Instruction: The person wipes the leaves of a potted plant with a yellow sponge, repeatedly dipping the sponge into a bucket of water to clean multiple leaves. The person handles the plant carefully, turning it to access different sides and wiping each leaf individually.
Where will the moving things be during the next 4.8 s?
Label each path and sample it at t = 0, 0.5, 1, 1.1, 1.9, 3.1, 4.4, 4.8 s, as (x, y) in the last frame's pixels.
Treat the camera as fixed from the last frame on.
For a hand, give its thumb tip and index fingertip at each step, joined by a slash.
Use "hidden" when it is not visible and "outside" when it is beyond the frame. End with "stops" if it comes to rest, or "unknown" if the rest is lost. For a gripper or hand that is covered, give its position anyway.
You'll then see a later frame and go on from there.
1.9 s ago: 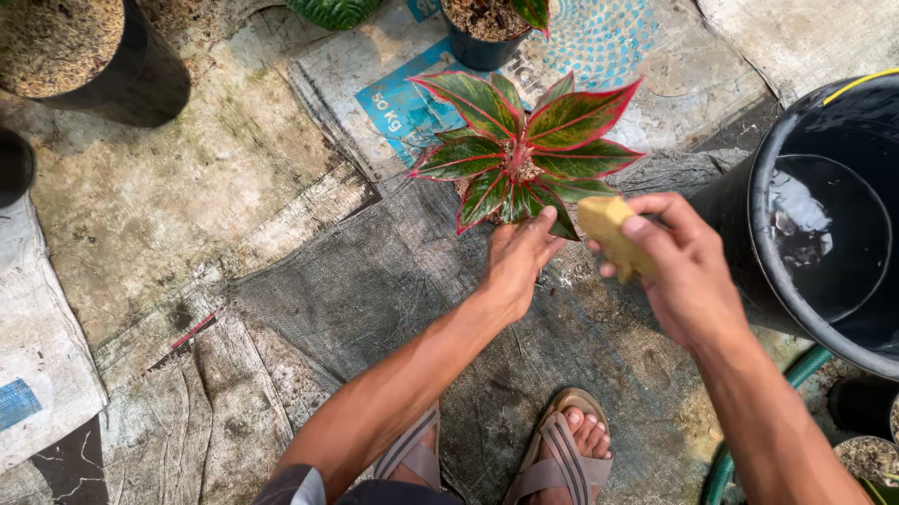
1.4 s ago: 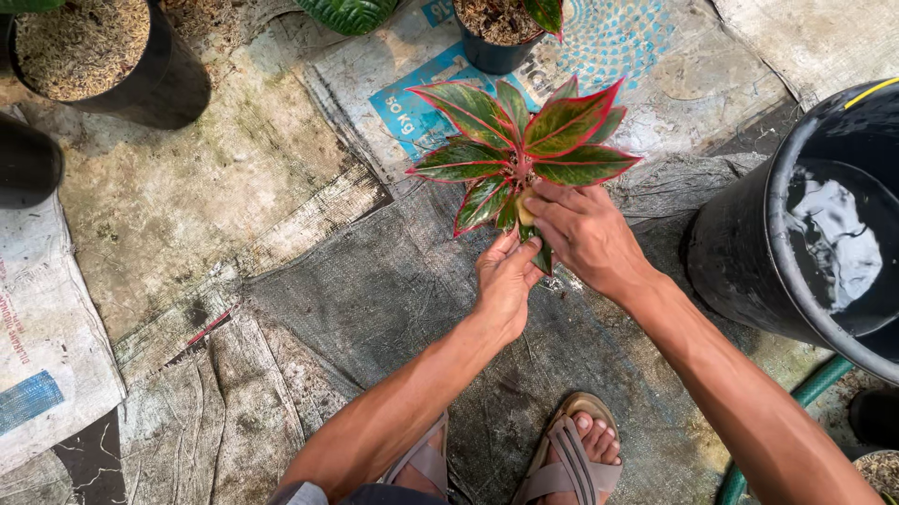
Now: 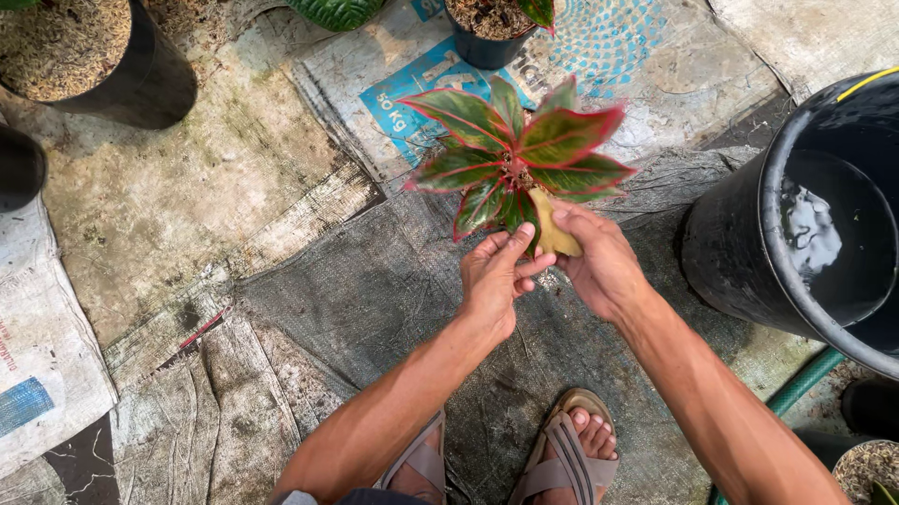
yellow sponge: (552, 227) (562, 271) (555, 289) (568, 294) (533, 284) (503, 193) (540, 222) (543, 258)
small potted plant with red-edged green leaves: (514, 164) (520, 167) (519, 160) (519, 161) (500, 149) (497, 146) (501, 148) (505, 147)
left hand: (526, 229)/(525, 237) (542, 231)/(542, 237) (514, 233)/(524, 246) (492, 239)/(511, 250) (445, 215)/(440, 165) (497, 228)/(498, 192) (514, 223)/(518, 242) (517, 221)/(517, 227)
right hand: (562, 213)/(540, 201) (573, 244)/(549, 248) (566, 282)/(560, 280) (580, 271)/(574, 287) (536, 263)/(548, 216) (515, 206)/(502, 181) (539, 193)/(524, 200) (552, 233)/(536, 252)

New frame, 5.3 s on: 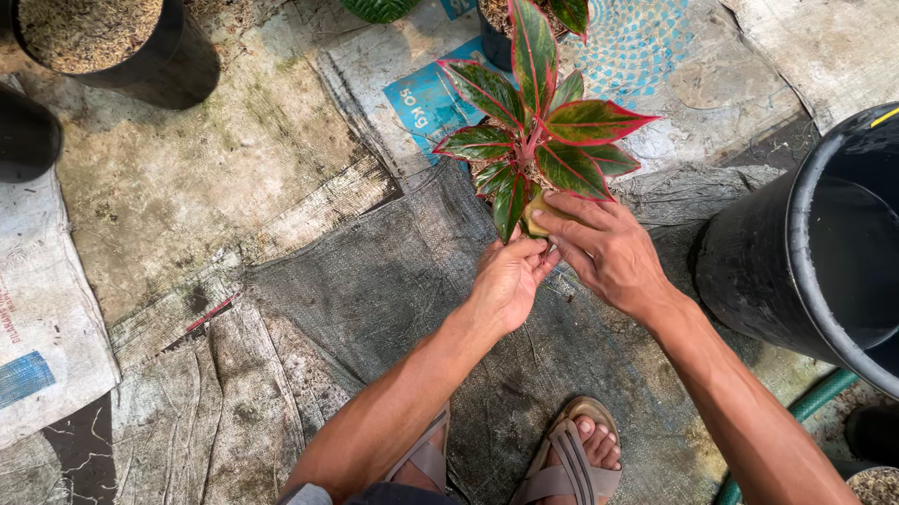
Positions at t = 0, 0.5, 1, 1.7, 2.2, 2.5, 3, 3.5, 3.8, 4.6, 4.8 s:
yellow sponge: (538, 216) (612, 180) (574, 234) (601, 266) (599, 171) (562, 189) (508, 215) (578, 243) (543, 208) (571, 230) (512, 199)
small potted plant with red-edged green leaves: (530, 151) (523, 143) (518, 146) (515, 153) (516, 139) (513, 142) (515, 142) (514, 150) (513, 154) (512, 149) (515, 155)
left hand: (540, 240)/(536, 219) (507, 244)/(512, 224) (483, 231)/(469, 177) (478, 261)/(486, 264) (538, 185)/(530, 147) (526, 212)/(518, 170) (463, 173)/(521, 156) (502, 196)/(528, 200) (521, 209)/(546, 237) (512, 221)/(516, 196) (501, 218)/(519, 183)
right hand: (560, 240)/(542, 211) (632, 170)/(626, 166) (574, 207)/(570, 180) (619, 242)/(590, 244) (620, 198)/(616, 155) (527, 192)/(523, 161) (521, 250)/(510, 213) (593, 231)/(577, 229) (550, 189)/(536, 203) (582, 237)/(568, 221) (532, 210)/(525, 187)

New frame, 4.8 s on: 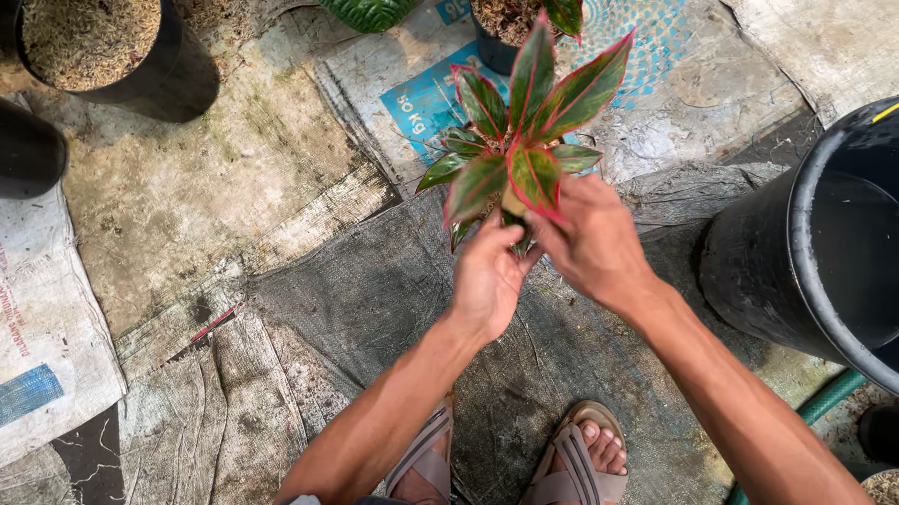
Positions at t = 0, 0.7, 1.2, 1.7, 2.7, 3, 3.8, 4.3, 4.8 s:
yellow sponge: (513, 205) (595, 276) (561, 220) (519, 180) (555, 203) (570, 228) (571, 255) (654, 247) (636, 245)
left hand: (503, 223)/(521, 188) (536, 238)/(543, 210) (528, 209)/(523, 194) (493, 219)/(510, 202) (536, 220)/(543, 221) (538, 224)/(540, 214) (547, 210)/(546, 203) (549, 193)/(548, 176) (552, 167)/(555, 154)
right hand: (533, 215)/(526, 193) (618, 283)/(602, 264) (577, 248)/(570, 220) (528, 220)/(520, 192) (558, 184)/(535, 186) (568, 202)/(542, 203) (588, 242)/(572, 226) (686, 239)/(668, 222) (652, 241)/(642, 221)

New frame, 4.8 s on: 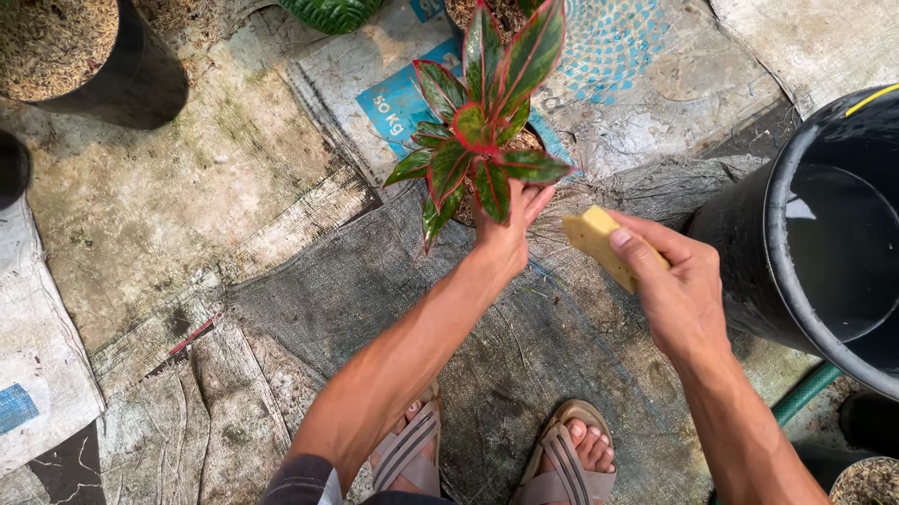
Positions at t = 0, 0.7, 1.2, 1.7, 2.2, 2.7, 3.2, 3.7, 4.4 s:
yellow sponge: (604, 243) (541, 226) (528, 237) (515, 249) (537, 189) (554, 230) (556, 243) (655, 231) (468, 167)
small potted plant with red-edged green leaves: (486, 153) (481, 152) (484, 155) (486, 157) (490, 167) (486, 169) (486, 171) (484, 161) (489, 148)
left hand: (522, 168)/(524, 155) (498, 201)/(503, 201) (467, 201)/(484, 186) (492, 204)/(497, 191) (526, 224)/(526, 216) (519, 211)/(512, 203) (528, 206)/(514, 197) (418, 228)/(447, 236) (476, 200)/(486, 159)
right hand: (619, 239)/(609, 218) (551, 222)/(515, 191) (507, 223)/(501, 199) (537, 282)/(522, 256) (534, 171)/(514, 176) (557, 193)/(538, 199) (568, 218)/(542, 220) (688, 218)/(661, 201) (488, 195)/(476, 163)

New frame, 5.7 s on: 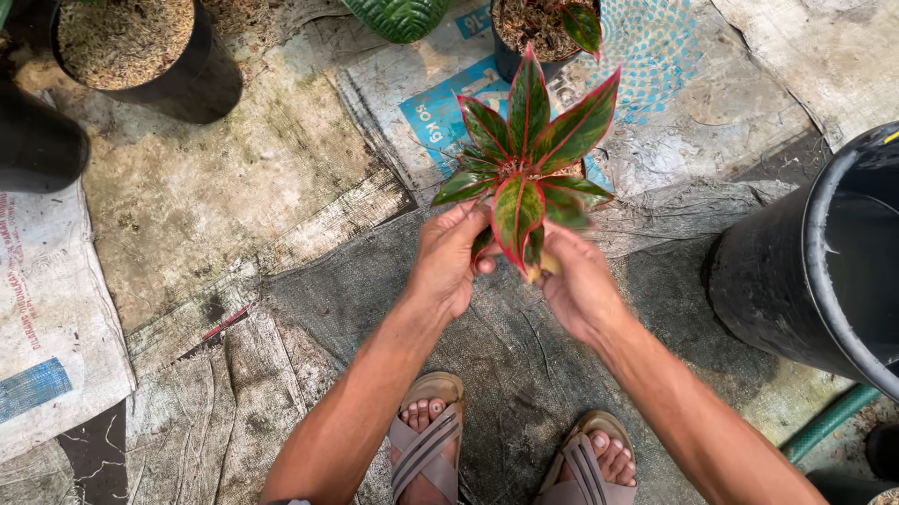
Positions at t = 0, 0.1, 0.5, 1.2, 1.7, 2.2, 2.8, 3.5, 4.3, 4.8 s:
yellow sponge: (541, 265) (540, 233) (547, 258) (545, 302) (626, 279) (670, 122) (534, 165) (601, 151) (818, 215) outside
small potted plant with red-edged green leaves: (524, 171) (526, 170) (524, 171) (530, 189) (534, 164) (549, 152) (532, 165) (527, 161) (551, 161) (548, 156)
left hand: (487, 203)/(504, 202) (493, 208)/(505, 215) (523, 228)/(511, 244) (533, 243)/(518, 227) (510, 196)/(496, 187) (544, 131)/(546, 154) (531, 220)/(550, 176) (523, 224)/(538, 176) (520, 218)/(537, 170) (512, 215)/(530, 166)
right hand: (542, 239)/(521, 225) (544, 217)/(530, 203) (548, 226)/(528, 225) (555, 281)/(531, 273) (661, 276)/(634, 251) (687, 109)/(678, 95) (547, 188)/(543, 163) (637, 113)/(605, 121) (791, 301)/(784, 295) outside

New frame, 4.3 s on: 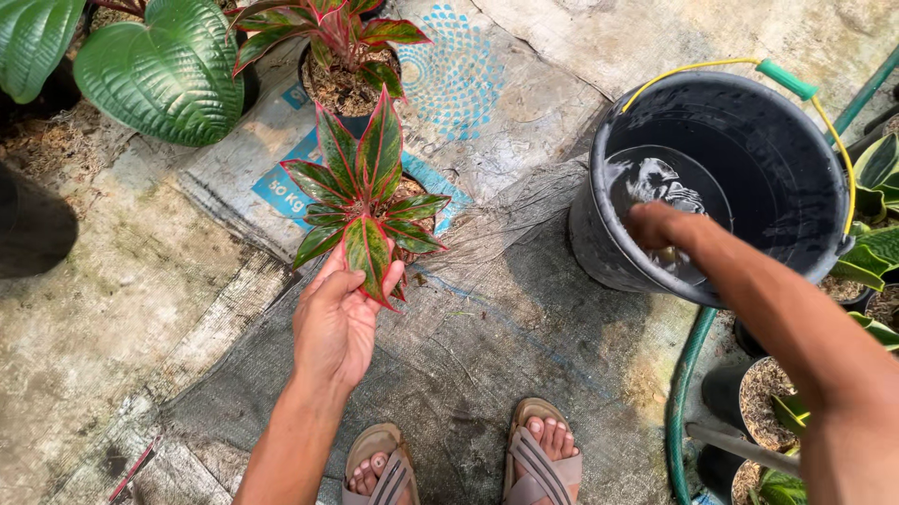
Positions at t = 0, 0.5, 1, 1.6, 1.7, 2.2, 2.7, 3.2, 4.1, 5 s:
yellow sponge: (595, 179) (679, 170) (693, 144) (702, 148) (703, 148) (710, 151) (716, 145) (463, 213) (343, 253) (395, 239)
small potted plant with red-edged green leaves: (369, 213) (364, 210) (361, 214) (365, 213) (365, 208) (366, 212) (365, 213) (358, 214) (343, 222) (367, 207)
left hand: (360, 274)/(364, 224) (351, 274)/(355, 224) (346, 274)/(353, 224) (352, 277)/(359, 228) (351, 278)/(359, 229) (353, 276)/(360, 226) (356, 268)/(363, 222) (377, 272)/(374, 219) (335, 273)/(358, 237) (359, 246)/(370, 248)
right hand: (641, 237)/(637, 234) (676, 160)/(661, 141) (691, 120)/(672, 127) (626, 205)/(634, 196) (631, 191)/(641, 171) (715, 141)/(687, 127) (703, 138)/(724, 158) (449, 249)/(435, 214) (393, 265)/(347, 243) (380, 243)/(373, 229)

